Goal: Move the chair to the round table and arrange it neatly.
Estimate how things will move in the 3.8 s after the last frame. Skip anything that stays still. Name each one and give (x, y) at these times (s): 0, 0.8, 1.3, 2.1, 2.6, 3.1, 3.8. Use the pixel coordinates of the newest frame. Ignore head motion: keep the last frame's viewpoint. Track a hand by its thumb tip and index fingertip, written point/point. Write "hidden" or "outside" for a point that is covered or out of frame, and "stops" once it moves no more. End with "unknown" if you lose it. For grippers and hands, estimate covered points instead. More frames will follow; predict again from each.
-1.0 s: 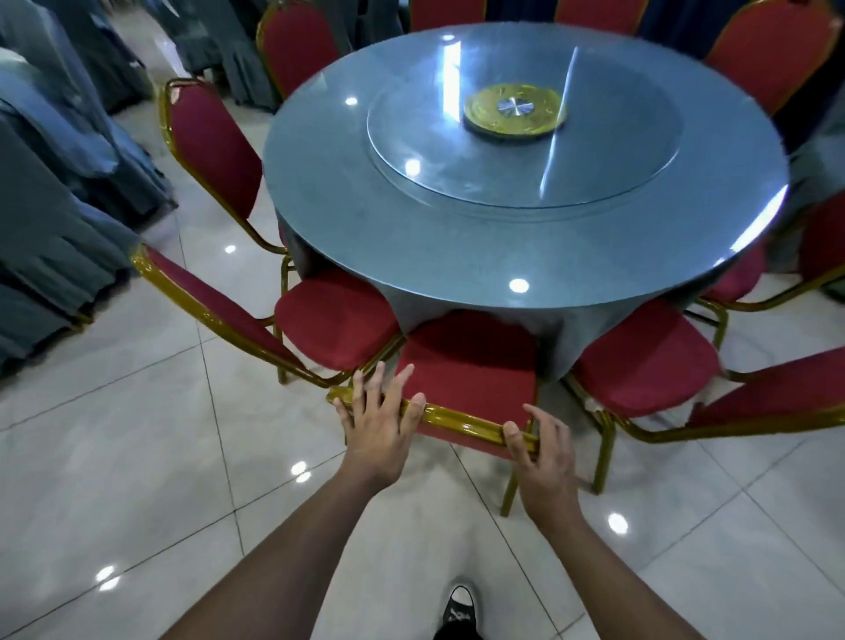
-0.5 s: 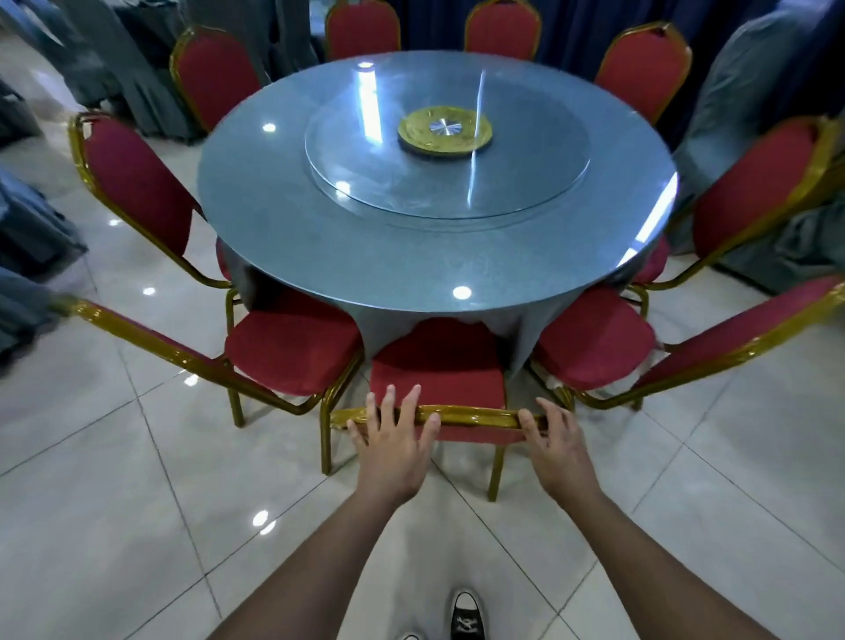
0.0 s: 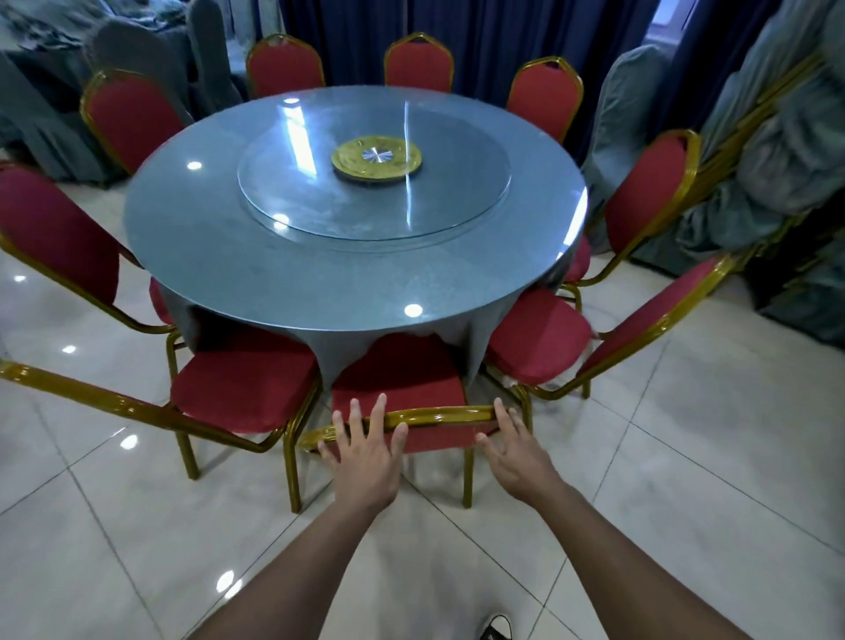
red chair with gold frame: (400, 399) (418, 397) (424, 404) (433, 400) (424, 398) (412, 415) (409, 408)
red chair with gold frame: (574, 343) (605, 330) (606, 326) (568, 339) stops
left hand: (400, 421)/(379, 393) (519, 411)/(480, 383) (516, 399)/(473, 373) (504, 381)/(469, 368) (204, 402)/(130, 417) (125, 399)/(45, 405) (355, 367)/(356, 357)
right hand: (478, 431)/(498, 397) (661, 331)/(672, 314) (684, 306)/(695, 294) (615, 345)/(626, 307) (416, 403)/(415, 373) (413, 393)/(425, 387) (464, 369)/(463, 350)

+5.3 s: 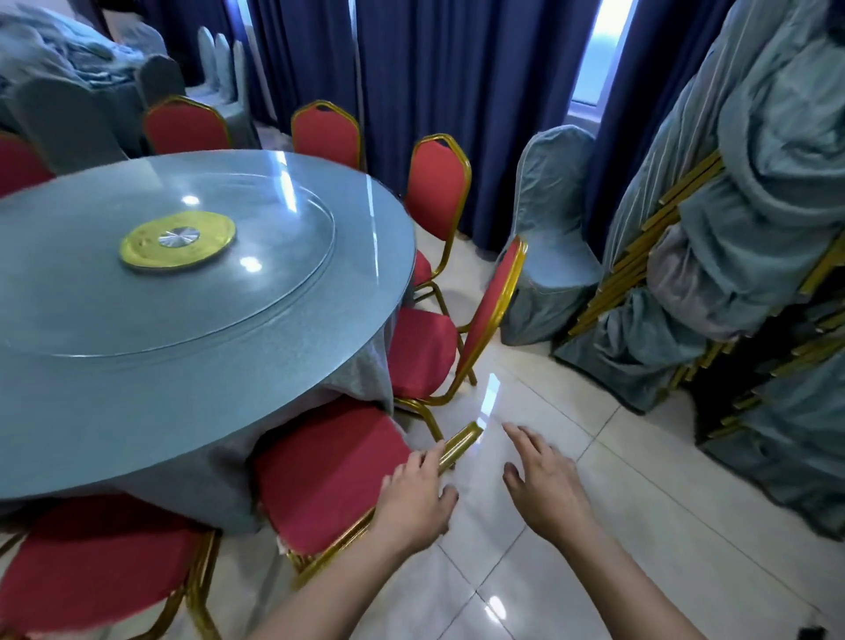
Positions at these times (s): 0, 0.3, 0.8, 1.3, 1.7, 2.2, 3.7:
red chair with gold frame: (346, 495) (354, 484) (365, 480) (366, 465) (370, 457) (389, 454) (389, 454)
red chair with gold frame: (452, 343) (452, 343) (462, 321) (465, 313) (473, 304) (479, 288) (470, 285)
left hand: (451, 477)/(443, 435) (482, 433)/(468, 415) (479, 414)/(466, 405) (470, 395)/(452, 414) (486, 362)/(475, 370) (548, 263)/(524, 256) (520, 215)/(512, 226)
right hand: (507, 457)/(512, 415) (548, 368)/(548, 337) (487, 284)/(511, 265) (509, 279)/(531, 243) (512, 274)/(531, 237) (546, 243)/(539, 214) (471, 170)/(463, 157)

